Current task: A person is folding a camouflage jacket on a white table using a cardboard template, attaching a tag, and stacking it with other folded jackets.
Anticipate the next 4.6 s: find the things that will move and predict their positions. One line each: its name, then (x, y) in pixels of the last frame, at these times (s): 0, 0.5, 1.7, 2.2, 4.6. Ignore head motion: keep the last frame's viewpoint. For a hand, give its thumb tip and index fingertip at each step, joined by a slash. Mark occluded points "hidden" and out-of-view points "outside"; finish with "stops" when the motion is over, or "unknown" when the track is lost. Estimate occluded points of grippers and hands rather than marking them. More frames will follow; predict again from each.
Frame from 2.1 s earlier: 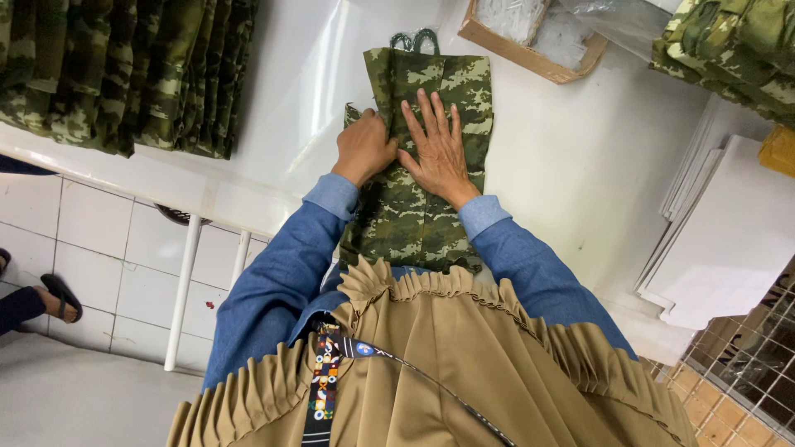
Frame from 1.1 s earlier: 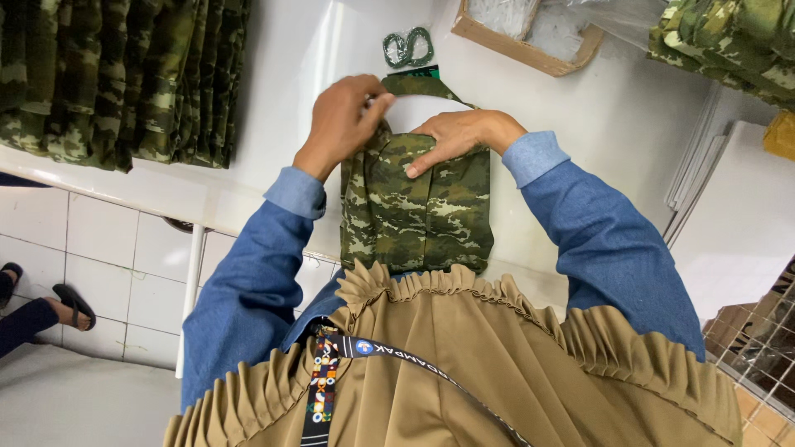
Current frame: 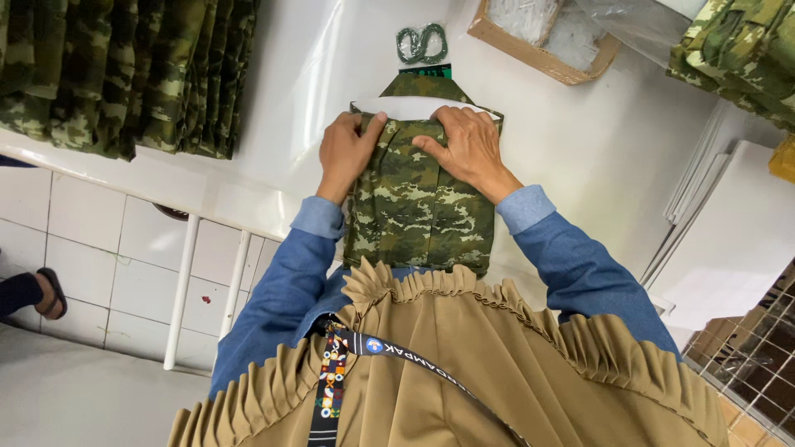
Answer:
left hand: (380, 115)/(367, 140) (364, 109)/(365, 98) (367, 144)/(364, 137) (362, 121)/(361, 103) (366, 107)/(364, 118)
right hand: (415, 148)/(437, 129) (436, 117)/(451, 112) (368, 161)/(381, 151) (365, 126)/(374, 115) unknown

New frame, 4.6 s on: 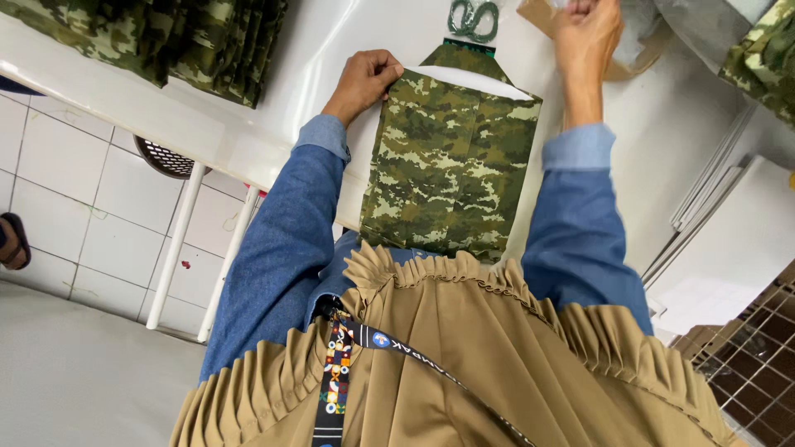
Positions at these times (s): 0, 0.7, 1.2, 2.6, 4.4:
small clear plastic clip: hidden (406, 69) (400, 63) hidden (388, 88)
left hand: (411, 70)/(407, 82) (411, 70)/(409, 78) (410, 69)/(402, 81) (422, 77)/(412, 73) (507, 103)/(497, 107)

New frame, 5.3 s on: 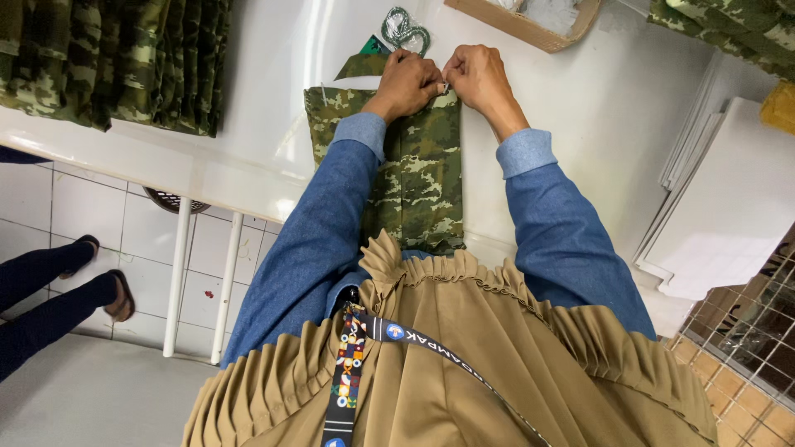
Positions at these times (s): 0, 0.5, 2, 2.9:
camouflage jacket: (407, 159) (405, 161) (373, 151) (382, 139)
green tag with bagged cord: (399, 35) (399, 35) (399, 35) (390, 98)
left hand: (455, 90)/(439, 97) (454, 89)/(437, 95) (310, 120)/(321, 129) (392, 123)/(386, 111)
right hand: (449, 73)/(442, 80) (440, 80)/(439, 77) (402, 141)/(410, 153) (412, 148)/(411, 157)

